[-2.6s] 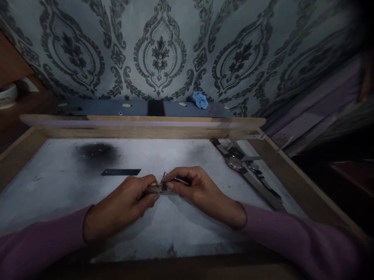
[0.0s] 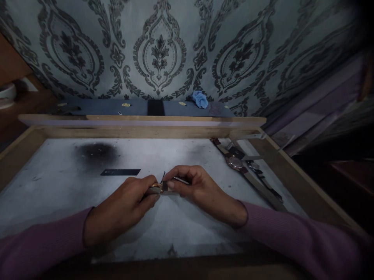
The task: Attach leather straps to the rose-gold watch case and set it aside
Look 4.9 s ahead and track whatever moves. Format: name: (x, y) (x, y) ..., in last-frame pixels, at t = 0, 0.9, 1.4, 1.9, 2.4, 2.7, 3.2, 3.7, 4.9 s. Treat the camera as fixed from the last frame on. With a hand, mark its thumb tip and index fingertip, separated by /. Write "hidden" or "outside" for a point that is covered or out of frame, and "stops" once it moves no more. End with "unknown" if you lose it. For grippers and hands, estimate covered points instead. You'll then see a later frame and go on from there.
left hand: (156, 195)/(150, 202) (157, 194)/(152, 202) (158, 195)/(153, 202) (159, 194)/(155, 200) (162, 197)/(158, 200) (164, 197)/(158, 201) (166, 198)/(159, 202) (165, 194)/(155, 203) (165, 192)/(159, 195)
right hand: (165, 183)/(163, 185) (166, 184)/(163, 188) (167, 186)/(160, 189) (166, 186)/(162, 186) (167, 189)/(166, 194) (166, 191)/(166, 196) (166, 192)/(166, 199) (166, 192)/(167, 200) (163, 191)/(163, 196)

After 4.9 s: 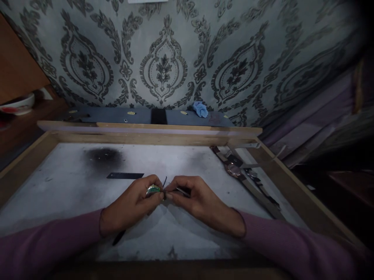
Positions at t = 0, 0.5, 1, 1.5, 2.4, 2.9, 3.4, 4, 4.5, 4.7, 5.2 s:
thin metal tool: (182, 191) (182, 190) (182, 201) (186, 197) (178, 177) (171, 175) stops
dark utility knife blade: (125, 176) (125, 176) (125, 176) (125, 176) (125, 176) (123, 175) (123, 177) (175, 168) (177, 173) (175, 173) (171, 179)
left hand: (167, 195)/(161, 198) (163, 193)/(159, 196) (163, 193)/(159, 196) (164, 193)/(160, 196) (162, 194)/(159, 197) (159, 199)/(160, 200) (159, 199)/(161, 198) (164, 198)/(160, 201) stops
right hand: (165, 194)/(165, 199) (179, 175)/(171, 161) (187, 173)/(187, 176) (193, 201)/(193, 206) (185, 176)/(185, 181) (133, 176)/(133, 172) (132, 176)/(127, 176) (171, 168)/(178, 167) (174, 175)/(177, 151) (172, 175)/(174, 148) (173, 176)/(185, 166)

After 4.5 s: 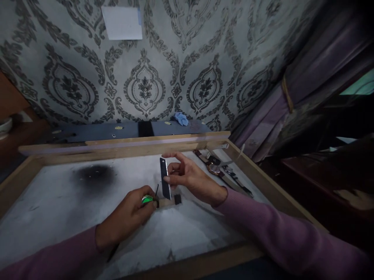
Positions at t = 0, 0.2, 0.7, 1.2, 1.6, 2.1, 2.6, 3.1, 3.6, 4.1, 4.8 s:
dark utility knife blade: (165, 178) (164, 179) (161, 185) (163, 193) (158, 194) stops
left hand: (159, 203)/(156, 207) (158, 204)/(156, 207) (158, 204)/(155, 206) (158, 203)/(154, 205) (158, 201)/(154, 205) (157, 201)/(154, 205) (156, 201)/(154, 205) (160, 200)/(155, 203) (160, 201)/(154, 203) (159, 200)/(155, 203) (157, 198)/(153, 200)
right hand: (163, 181)/(164, 160) (162, 181)/(162, 157) (162, 182)/(172, 172) (168, 190)/(159, 187) (164, 190)/(166, 196) (165, 190)/(170, 200) (168, 191)/(167, 198) (171, 193)/(166, 200) (173, 193)/(166, 199) stops

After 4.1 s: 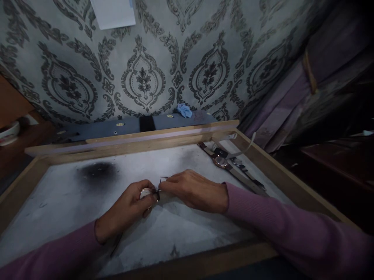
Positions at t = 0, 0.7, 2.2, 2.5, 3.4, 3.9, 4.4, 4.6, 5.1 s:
dark utility knife blade: (158, 191) (160, 191) (160, 184) (159, 184) (157, 188) (157, 187) (155, 189) (155, 189) (157, 185)
right hand: (179, 190)/(166, 195) (177, 188)/(168, 195) (169, 189)/(164, 192) (164, 188)/(162, 192) (167, 188)/(165, 197) (167, 187)/(165, 196) (170, 189)/(165, 197) (170, 190)/(166, 198) (167, 187)/(165, 195)

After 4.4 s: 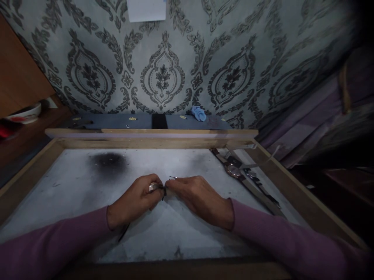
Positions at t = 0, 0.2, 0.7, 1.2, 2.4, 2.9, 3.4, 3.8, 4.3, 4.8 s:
dark utility knife blade: (164, 187) (164, 187) (167, 184) (165, 186) (164, 188) (166, 184) (172, 181) (167, 184) (165, 185) (164, 187)
right hand: (179, 190)/(173, 197) (179, 191)/(175, 199) (177, 188)/(174, 195) (179, 189)/(174, 197) (181, 190)/(174, 197) (180, 189)/(173, 194) (172, 185)/(172, 189) (174, 186)/(176, 194) (181, 189)/(176, 196) (184, 191)/(176, 198)

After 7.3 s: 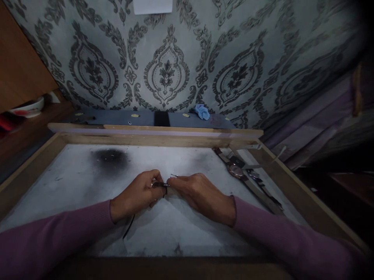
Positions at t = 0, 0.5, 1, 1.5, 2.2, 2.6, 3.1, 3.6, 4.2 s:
dark utility knife blade: (165, 185) (165, 185) (166, 186) (166, 185) (172, 174) (172, 172) (171, 177) (169, 179) (169, 180)
left hand: (164, 191)/(161, 189) (166, 191)/(163, 190) (168, 191)/(165, 191) (167, 191)/(165, 190) (168, 186)/(162, 187) stops
right hand: (181, 187)/(175, 196) (181, 188)/(178, 197) (180, 189)/(178, 197) (180, 188)/(178, 197) (180, 181)/(174, 183) (178, 179)/(174, 181) (178, 182)/(173, 185) (177, 184)/(177, 191) (177, 184)/(182, 194)

